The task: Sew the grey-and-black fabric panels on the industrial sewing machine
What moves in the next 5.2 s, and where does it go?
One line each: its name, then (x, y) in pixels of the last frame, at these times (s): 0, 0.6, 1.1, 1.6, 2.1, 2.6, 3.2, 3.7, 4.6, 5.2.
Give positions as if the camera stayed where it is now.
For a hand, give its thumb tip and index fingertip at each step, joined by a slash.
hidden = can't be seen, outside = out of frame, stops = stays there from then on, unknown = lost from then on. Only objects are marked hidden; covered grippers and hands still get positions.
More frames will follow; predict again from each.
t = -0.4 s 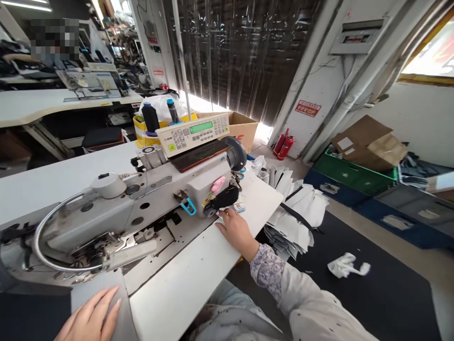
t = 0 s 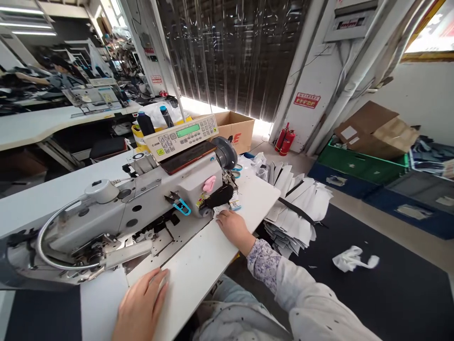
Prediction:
white printed label: (217, 214) (218, 210) (224, 206) (213, 228) (233, 236) (254, 245) hidden hidden hidden hidden
left hand: (164, 287)/(166, 275) (199, 260)/(200, 249) (216, 215)/(210, 216) (206, 226)/(200, 227) (218, 230)/(220, 222) (220, 229)/(222, 223) (224, 229)/(224, 223) (234, 201)/(238, 195) (233, 176)/(233, 176) (232, 175)/(231, 177)
right hand: (218, 220)/(218, 220) (219, 220)/(218, 223) (218, 221)/(219, 221) (241, 189)/(237, 189) unknown

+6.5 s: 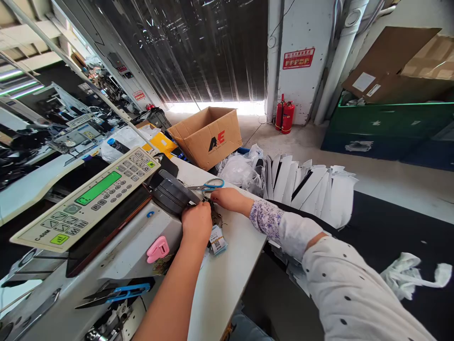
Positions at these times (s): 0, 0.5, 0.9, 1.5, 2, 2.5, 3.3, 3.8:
left hand: (205, 208)/(204, 212) (205, 207)/(204, 211) (206, 208)/(204, 211) (206, 208)/(205, 211) (205, 208)/(204, 211) (209, 242)/(214, 241) outside outside
right hand: (210, 197)/(210, 197) (204, 193)/(203, 193) (205, 195)/(204, 195) (212, 198)/(211, 200) (207, 194)/(204, 194) (213, 181)/(209, 177) (219, 217)/(228, 218) outside

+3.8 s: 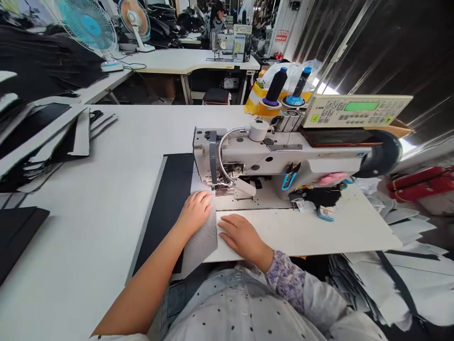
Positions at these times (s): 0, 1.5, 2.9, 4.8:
grey-and-black fabric panel: (176, 216) (180, 210) (174, 215) (175, 199)
left hand: (210, 205)/(213, 196) (221, 208)/(221, 202) (207, 197)/(209, 197) (207, 201)/(212, 196)
right hand: (221, 235)/(218, 228) (302, 208)/(299, 204) (248, 190)/(245, 187) (222, 197)/(215, 193)

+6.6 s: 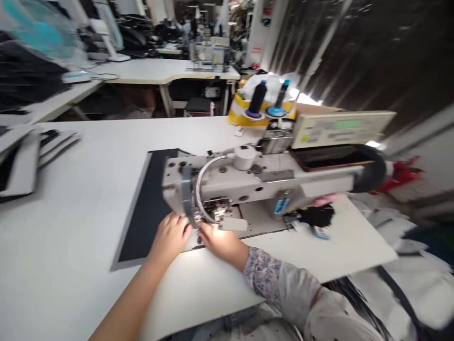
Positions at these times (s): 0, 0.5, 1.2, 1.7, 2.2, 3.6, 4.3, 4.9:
grey-and-black fabric panel: (152, 207) (175, 201) (126, 252) (125, 273) (132, 266) (136, 233) (135, 217) (105, 287)
white printed label: hidden hidden (156, 211) (149, 219) (150, 218) (157, 195) (158, 183) (121, 232)
small black fabric tab: hidden hidden (175, 209) (168, 212) (169, 211) (173, 193) (173, 180) (139, 215)
right hand: (201, 234)/(199, 223) (201, 229)/(205, 224) (200, 242)/(200, 244) (201, 251)/(206, 263) (213, 249)/(217, 252) (207, 239)/(203, 238) (205, 231)/(201, 224) (203, 226)/(205, 226)

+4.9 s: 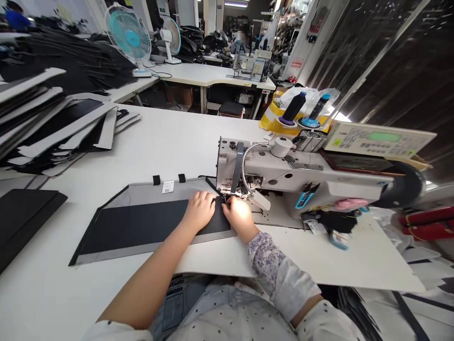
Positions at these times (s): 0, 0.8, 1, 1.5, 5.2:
grey-and-black fabric panel: (152, 221) (155, 212) (157, 210) (156, 205) (168, 267)
white printed label: (168, 187) (171, 181) (171, 180) (170, 174) (150, 254)
small black fabric tab: (182, 178) (184, 173) (185, 173) (184, 167) (126, 273)
left hand: (214, 201)/(215, 198) (218, 203)/(225, 201) (217, 206)/(227, 202) (214, 196)/(218, 195) (183, 255)/(185, 239)
right hand: (226, 202)/(228, 203) (224, 205)/(222, 206) (226, 219)/(226, 206) (214, 231)/(222, 204) (209, 309)/(208, 293)

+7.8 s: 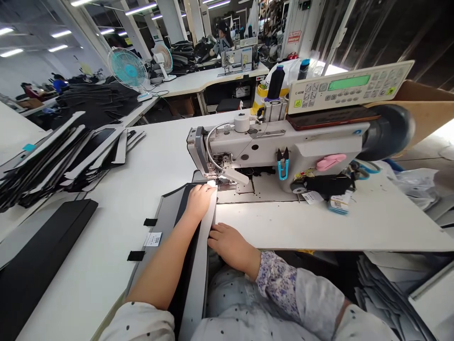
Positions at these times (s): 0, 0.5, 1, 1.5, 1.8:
grey-and-black fabric panel: (169, 260) (174, 246) (180, 227) (183, 205) (185, 196)
long grey fabric strip: (199, 260) (199, 256) (203, 239) (205, 221) (209, 205)
white printed label: (152, 240) (158, 225) (165, 210) (172, 188) (175, 178)
small black fabric tab: (135, 256) (144, 239) (152, 223) (160, 199) (164, 187)
right hand: (212, 247)/(212, 249) (212, 231)/(214, 234) (216, 220)/(215, 224) (215, 220)/(213, 223) (215, 232)/(213, 232)

